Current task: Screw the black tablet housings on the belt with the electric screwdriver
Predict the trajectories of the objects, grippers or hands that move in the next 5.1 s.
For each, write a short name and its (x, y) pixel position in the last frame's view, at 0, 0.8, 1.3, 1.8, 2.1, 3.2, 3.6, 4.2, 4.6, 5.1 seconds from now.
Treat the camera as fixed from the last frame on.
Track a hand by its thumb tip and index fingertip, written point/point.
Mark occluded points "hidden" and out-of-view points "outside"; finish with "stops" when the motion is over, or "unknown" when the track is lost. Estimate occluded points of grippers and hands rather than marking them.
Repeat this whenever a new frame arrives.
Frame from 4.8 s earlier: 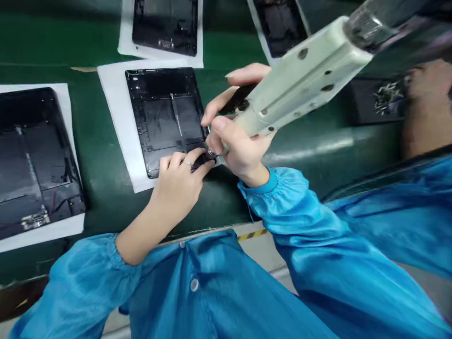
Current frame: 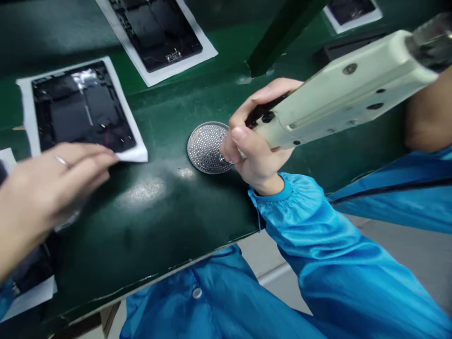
pale green electric screwdriver: (339, 94) hidden (198, 97) (198, 99) (250, 88) (202, 159) (198, 158) (190, 155) (316, 73) (293, 89)
black tablet housing on white sheet: (83, 111) (107, 184) hidden (114, 196) (110, 188) (113, 178) (115, 176) (112, 182) (119, 175) (117, 171)
left hand: (110, 181)/(110, 164) (158, 177)/(147, 163) (153, 182)/(160, 169) (163, 188)/(172, 181) (172, 189)/(178, 177) (179, 216)/(177, 196) (179, 215)/(176, 196) (171, 211)/(172, 195) (170, 209)/(175, 196) (171, 210)/(176, 198)
right hand: (242, 129)/(253, 103) (208, 124)/(227, 47) (147, 114)/(156, 72) (150, 115)/(157, 80) (168, 125)/(188, 68) (142, 194)/(145, 156) (139, 195)/(143, 165) (144, 189)/(146, 139) (225, 116)/(249, 70) (220, 120)/(246, 73)

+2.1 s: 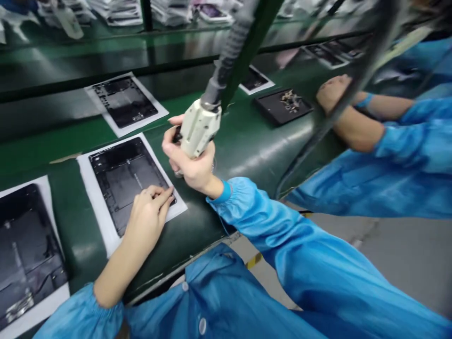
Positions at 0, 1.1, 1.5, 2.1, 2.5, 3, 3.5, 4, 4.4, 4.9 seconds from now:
pale green electric screwdriver: (199, 127) (181, 159) (181, 161) (176, 160) (230, 119) (218, 126) (176, 158) (173, 161) (167, 167) (235, 123)
black tablet housing on white sheet: (131, 184) (131, 183) (131, 183) (130, 184) (132, 181) (130, 182) (131, 184) (132, 184) (122, 193) (108, 177)
left hand: (170, 198)/(174, 190) (177, 221)/(174, 204) (176, 219)/(174, 204) (170, 217)/(170, 204) (169, 214)/(172, 204) (169, 216)/(173, 205) (171, 216)/(177, 206) (173, 216)/(178, 206) (127, 221)/(112, 233) (96, 201)/(83, 199)
right hand: (163, 145)/(171, 121) (150, 186)/(151, 163) (147, 190)/(150, 172) (151, 182)/(152, 154) (195, 140)/(204, 118) (189, 142)/(201, 120) (142, 186)/(146, 162) (141, 188)/(152, 165) (138, 193)/(139, 171) (195, 137)/(210, 117)

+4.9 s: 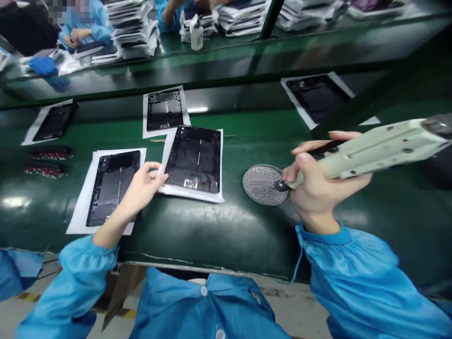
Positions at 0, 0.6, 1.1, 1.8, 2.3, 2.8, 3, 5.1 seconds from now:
pale green electric screwdriver: (371, 153) (353, 153) (352, 157) (357, 143) (357, 143) (338, 154) (331, 160) (264, 193)
black tablet housing on white sheet: (165, 109) (165, 109) (167, 104) (220, 150) (207, 176) (209, 174) (209, 172) (202, 174)
black tablet housing on white sheet: (194, 160) (211, 106) (201, 101) stops
left hand: (171, 174)/(163, 169) (183, 123)/(178, 117) (163, 127)/(158, 124) (180, 197)/(192, 195) (207, 192)/(201, 184) (223, 199)/(221, 198) (225, 210)/(222, 207) (222, 222)/(230, 219)
right hand: (293, 153)/(328, 137) (283, 158)/(307, 140) (296, 163)/(297, 151) (298, 153)/(309, 136) (286, 148)/(297, 133) (289, 157)/(292, 140) (287, 155)/(292, 145) (241, 204)/(245, 178)

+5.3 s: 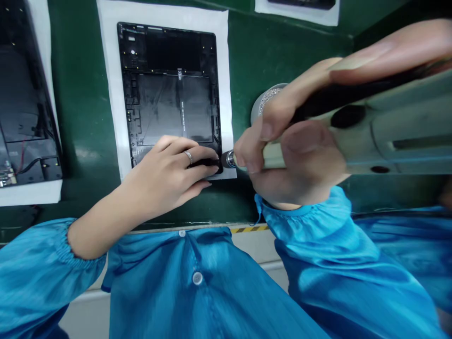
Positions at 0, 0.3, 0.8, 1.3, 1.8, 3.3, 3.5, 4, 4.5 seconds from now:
black tablet housing on white sheet: (171, 99) (171, 97) (181, 91) (198, 82) (187, 85) (160, 94) (150, 96) (139, 136) outside
left hand: (206, 178)/(216, 172) (207, 176)/(216, 171) (201, 174)/(211, 170) (200, 174)/(214, 168) (201, 176)/(214, 168) (206, 181)/(218, 172) (172, 165)/(176, 144) (124, 171)/(114, 172) (164, 25)/outside

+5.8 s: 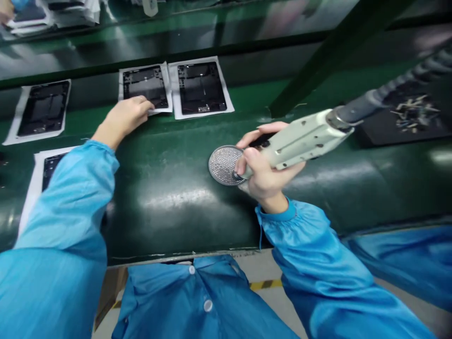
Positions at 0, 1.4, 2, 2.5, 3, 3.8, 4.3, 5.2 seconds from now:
pale green electric screwdriver: (300, 139) (295, 136) (301, 137) (296, 136) (249, 154) (242, 172) (222, 172) (296, 132)
black tablet housing on white sheet: (145, 87) (168, 163) (168, 160) (168, 162) (171, 162) (174, 157) (173, 159) (166, 164)
left hand: (149, 113)/(154, 109) (195, 186)/(193, 178) (198, 198)/(191, 194) (199, 191)/(203, 195) (197, 194)/(200, 191) (200, 219)/(205, 203) (194, 211)/(204, 202) (190, 208)/(199, 194)
right hand: (244, 150)/(262, 131) (245, 149)/(257, 132) (244, 152)/(262, 132) (256, 146)/(282, 120) (204, 164)/(220, 127) (194, 178)/(207, 158) (188, 189)/(199, 166) (247, 143)/(265, 127)

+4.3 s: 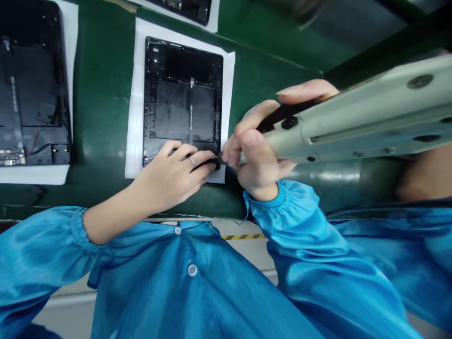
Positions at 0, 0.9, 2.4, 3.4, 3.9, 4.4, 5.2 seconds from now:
pale green electric screwdriver: (360, 118) outside (363, 111) hidden hidden (333, 129) (323, 131)
left hand: (202, 176)/(214, 168) (198, 172)/(213, 158) (180, 159)/(206, 133) (206, 169)/(206, 172) (206, 170)/(209, 168) (182, 154)/(207, 135) (172, 145)/(194, 126)
right hand: (235, 144)/(283, 103) (345, 89)/(384, 65) (231, 137)/(278, 101) unknown

